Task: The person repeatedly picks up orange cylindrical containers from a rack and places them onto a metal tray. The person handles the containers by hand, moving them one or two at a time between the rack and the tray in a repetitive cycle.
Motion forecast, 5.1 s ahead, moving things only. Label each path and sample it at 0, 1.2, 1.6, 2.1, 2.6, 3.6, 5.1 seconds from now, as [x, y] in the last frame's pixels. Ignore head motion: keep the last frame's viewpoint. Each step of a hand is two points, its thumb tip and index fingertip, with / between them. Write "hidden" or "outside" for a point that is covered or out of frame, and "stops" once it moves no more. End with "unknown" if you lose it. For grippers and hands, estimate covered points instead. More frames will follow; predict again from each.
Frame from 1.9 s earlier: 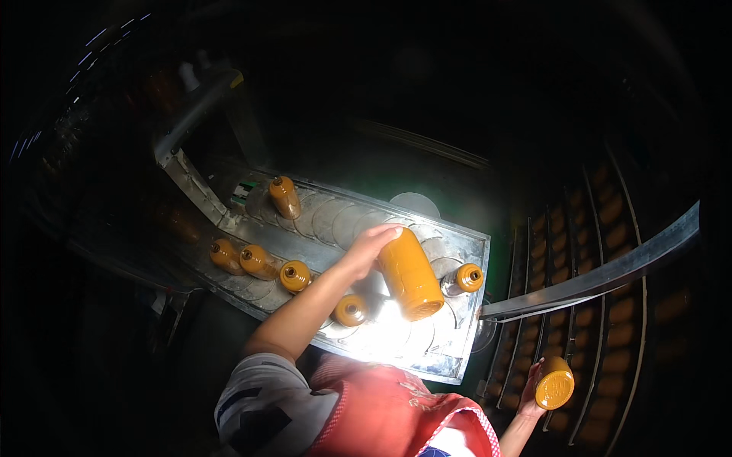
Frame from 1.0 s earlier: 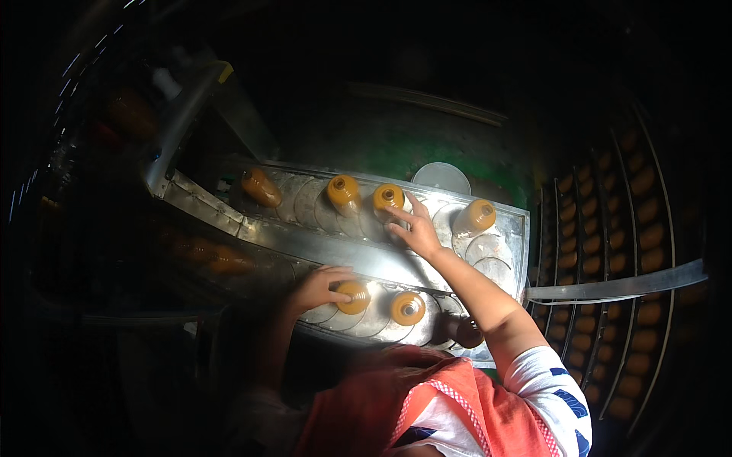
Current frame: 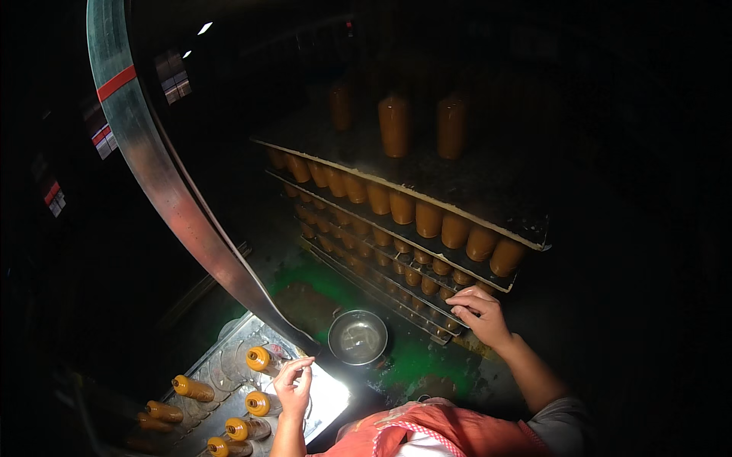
orange bottle: [393, 126] [382, 149] [317, 234] [311, 258] [342, 278] outside outside
orange bottle: [452, 126] [453, 136] [370, 184] [355, 224] [415, 252] [359, 361] hidden
left hand: [307, 367]/[309, 361] [367, 138]/[357, 132] [308, 241]/[323, 241] [312, 260]/[325, 251] [331, 277]/[347, 271] outside [217, 445]/[211, 437]
right hand: [456, 311]/[449, 302] [464, 122]/[467, 113] [397, 178]/[372, 184] [364, 225]/[344, 233] [413, 252]/[392, 256] [353, 347]/[337, 347] [494, 299]/[473, 278]

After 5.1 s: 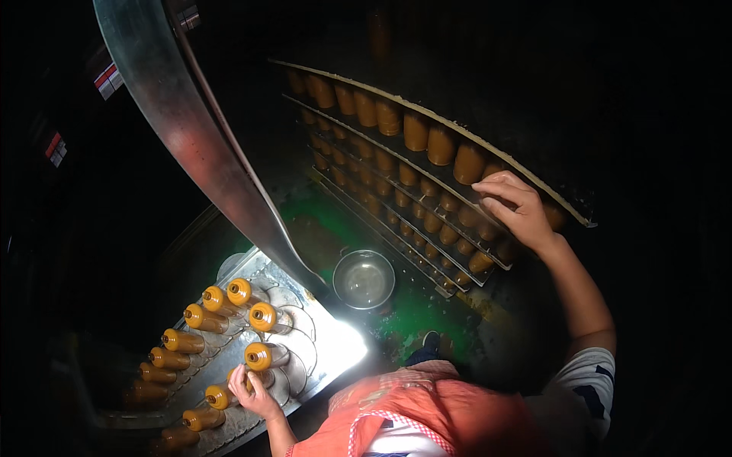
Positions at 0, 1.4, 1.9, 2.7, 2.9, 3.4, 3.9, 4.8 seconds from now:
orange bottle: [380, 34] [423, 50] [458, 58] [452, 58] [454, 58] [475, 60] [491, 64] [469, 77]
orange bottle: hidden [415, 43] [415, 43] [409, 63] [410, 63] [426, 82] [440, 85] [359, 166]
left hand: [249, 376]/[243, 368] [419, 45]/[417, 47] [439, 53]/[436, 51] [411, 49]/[412, 46] [410, 51]/[410, 48] [429, 63]/[430, 60] [449, 81]/[449, 68] [346, 159]/[356, 163]
right hand: [488, 202]/[475, 187] [469, 95]/[468, 73] [452, 76]/[460, 65] [453, 79]/[461, 67] [456, 77]/[464, 69] [471, 87]/[477, 74] [475, 97]/[475, 76] [472, 92]/[452, 105]

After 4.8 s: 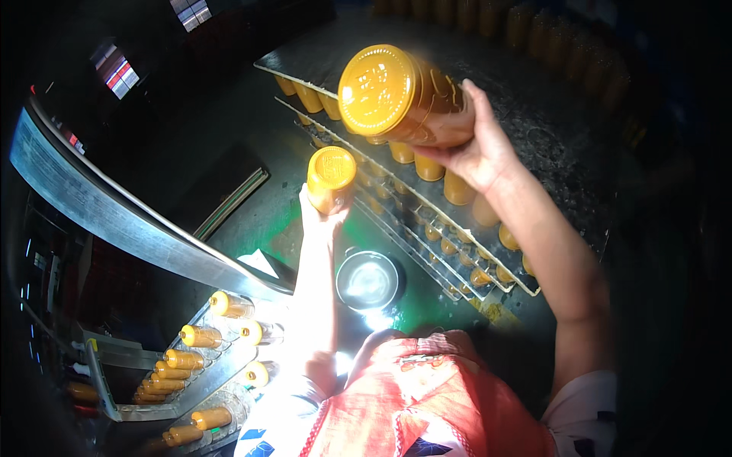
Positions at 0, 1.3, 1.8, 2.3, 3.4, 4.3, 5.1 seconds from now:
orange bottle: [403, 99] [389, 205] [465, 316] [363, 363] [174, 339] [165, 372] hidden
orange bottle: [331, 178] [329, 203] [328, 358] [206, 435] hidden hidden hidden
left hand: [307, 179]/[328, 175] [323, 208]/[344, 201] [301, 334]/[320, 334] [184, 430]/[185, 424] [171, 392]/[169, 388] [208, 409]/[207, 406] [252, 185]/[284, 177]
right hand: [468, 83]/[440, 97] [405, 208]/[374, 206] [467, 308]/[449, 302] [383, 340]/[361, 338] [191, 330]/[182, 319] [270, 431]/[267, 426] unknown

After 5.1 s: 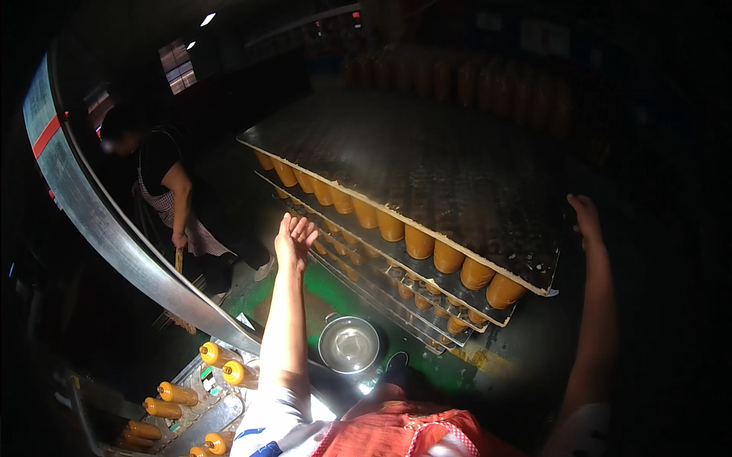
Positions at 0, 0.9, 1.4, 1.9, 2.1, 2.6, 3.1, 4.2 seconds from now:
black plywood board: [423, 171] [419, 170] [437, 181] [500, 221] [508, 227] [482, 228] [460, 245] [447, 226]
left hand: [284, 215]/[297, 217] [296, 172]/[292, 180] [333, 159]/[318, 157] [399, 166]/[393, 160] [406, 170]/[401, 164] [395, 182]/[395, 176] [394, 197]/[396, 203] [422, 194]/[426, 193]
right hand: [569, 196]/[578, 197] [552, 180]/[566, 199] [558, 192]/[561, 206] [571, 191]/[586, 210] [579, 200]/[595, 222] [578, 198]/[588, 224] [430, 381]/[434, 404] [479, 388]/[476, 405]

